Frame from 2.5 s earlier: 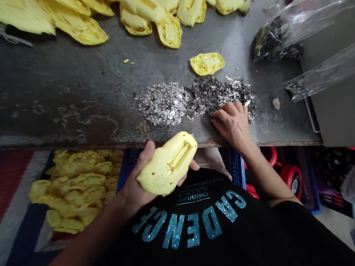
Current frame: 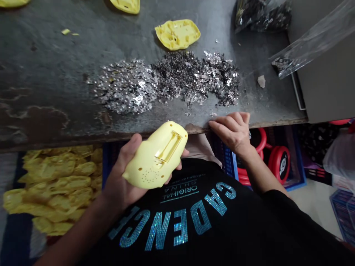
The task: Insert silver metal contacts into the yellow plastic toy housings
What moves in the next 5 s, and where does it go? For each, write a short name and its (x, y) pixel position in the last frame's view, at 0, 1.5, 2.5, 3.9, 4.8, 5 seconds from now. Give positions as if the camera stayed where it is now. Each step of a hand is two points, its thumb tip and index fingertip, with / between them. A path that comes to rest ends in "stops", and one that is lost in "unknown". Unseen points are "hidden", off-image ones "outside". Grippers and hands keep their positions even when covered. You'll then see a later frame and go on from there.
yellow plastic toy housing: (157, 156) (172, 161) (169, 178) (171, 184) (197, 198) (205, 198)
small silver metal contact: (212, 116) (192, 136) (183, 150) (183, 156) hidden hidden
left hand: (138, 133)/(179, 139) (162, 141)/(194, 138) (153, 155)/(187, 141) (153, 165)/(187, 143) (200, 207)/(191, 153) (215, 217)/(205, 171)
right hand: (214, 126)/(209, 125) (197, 141)/(193, 141) (192, 155)/(179, 155) (195, 157)/(182, 159) (201, 181)/(199, 170) (212, 179)/(215, 176)

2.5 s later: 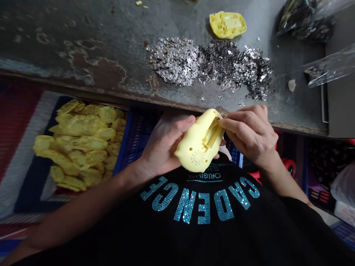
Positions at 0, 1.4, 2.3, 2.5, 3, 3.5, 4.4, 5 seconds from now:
yellow plastic toy housing: (200, 141) (202, 146) (223, 163) (230, 165) (228, 168) (217, 152) (196, 126) (202, 134)
small silver metal contact: hidden hidden hidden hidden hidden hidden (212, 114) (214, 122)
left hand: (200, 113)/(218, 116) (201, 119)/(219, 117) (225, 170)/(224, 125) (236, 184)/(234, 143) (232, 174)/(234, 154) unknown
right hand: (223, 128)/(215, 123) (227, 129)/(218, 125) (230, 149)/(234, 135) (237, 152)/(249, 142) (237, 149)/(247, 136) (206, 130)/(204, 122) (212, 120)/(209, 118) (220, 134)/(212, 132)

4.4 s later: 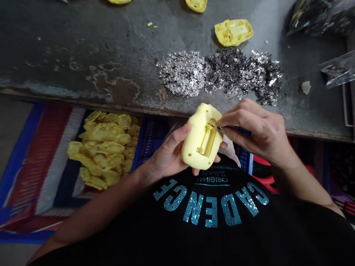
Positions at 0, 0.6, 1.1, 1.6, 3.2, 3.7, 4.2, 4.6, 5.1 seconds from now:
yellow plastic toy housing: (203, 137) (209, 147) (209, 149) (216, 146) hidden hidden (181, 123) (153, 118) (158, 113)
small silver metal contact: (218, 127) (220, 136) (220, 138) hidden hidden hidden hidden hidden hidden
left hand: (191, 127)/(218, 126) (197, 129)/(229, 132) (201, 131)/(227, 129) (215, 155)/(216, 122) unknown
right hand: (218, 133)/(215, 130) (226, 148)/(218, 146) (227, 148)/(217, 145) (217, 144)/(214, 119) unknown

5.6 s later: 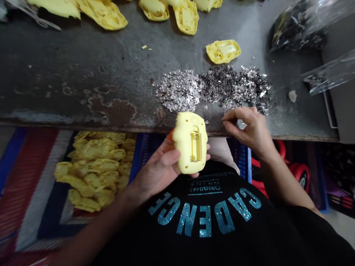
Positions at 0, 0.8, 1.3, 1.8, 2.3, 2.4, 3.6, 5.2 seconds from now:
yellow plastic toy housing: (191, 143) (221, 157) (216, 158) (204, 150) (208, 153) (213, 156) (221, 167) (192, 176)
small silver metal contact: (223, 120) (233, 147) (236, 130) (235, 117) (230, 127) (226, 141) (225, 155) hidden
left hand: (183, 149)/(194, 128) (219, 165)/(220, 138) (214, 166)/(216, 141) (205, 155)/(202, 133) (204, 158)/(212, 137) (206, 158)/(218, 142) (217, 176)/(220, 146) (186, 198)/(176, 168)
right hand: (222, 121)/(223, 124) (236, 148)/(239, 150) (235, 132)/(237, 135) (237, 117)/(234, 118) (229, 127)/(232, 130) (228, 141)/(231, 141) (226, 156)/(229, 157) (211, 168)/(207, 149)

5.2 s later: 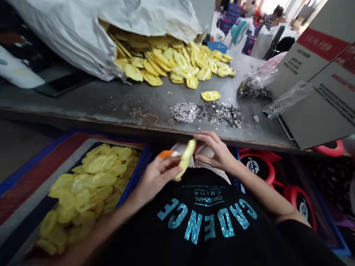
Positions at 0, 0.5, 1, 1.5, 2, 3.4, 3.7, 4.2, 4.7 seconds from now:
yellow plastic toy housing: (211, 95) (209, 95) (206, 86) (201, 161) (197, 138) (203, 134) (205, 135) (206, 137) (208, 138)
small silver metal contact: hidden hidden hidden hidden (223, 132) (212, 133) (214, 134) (215, 136) (217, 136)
right hand: (199, 151)/(197, 136) (209, 100)/(210, 94) (207, 94)/(207, 92) (203, 169)/(199, 161) (225, 133)/(225, 134) (215, 137)/(211, 134) (218, 137)/(212, 134) (219, 140)/(213, 138) (222, 142)/(216, 136)

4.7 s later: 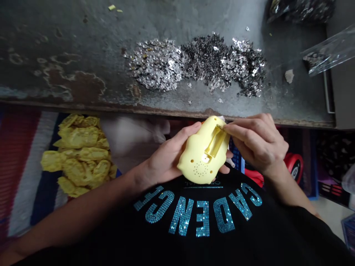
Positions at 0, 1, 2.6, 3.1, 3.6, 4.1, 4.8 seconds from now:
yellow plastic toy housing: (205, 151) (206, 150) hidden (174, 125) (191, 135) (199, 148) (204, 151)
small silver metal contact: hidden hidden hidden hidden (226, 120) (209, 135) (212, 143)
left hand: (205, 122)/(229, 140) (210, 125)/(222, 127) unknown
right hand: (231, 136)/(222, 129) (225, 133)/(218, 122) (209, 126)/(206, 121) (225, 111)/(224, 115) (227, 120)/(229, 125) (209, 138)/(212, 139) (211, 147)/(217, 146)

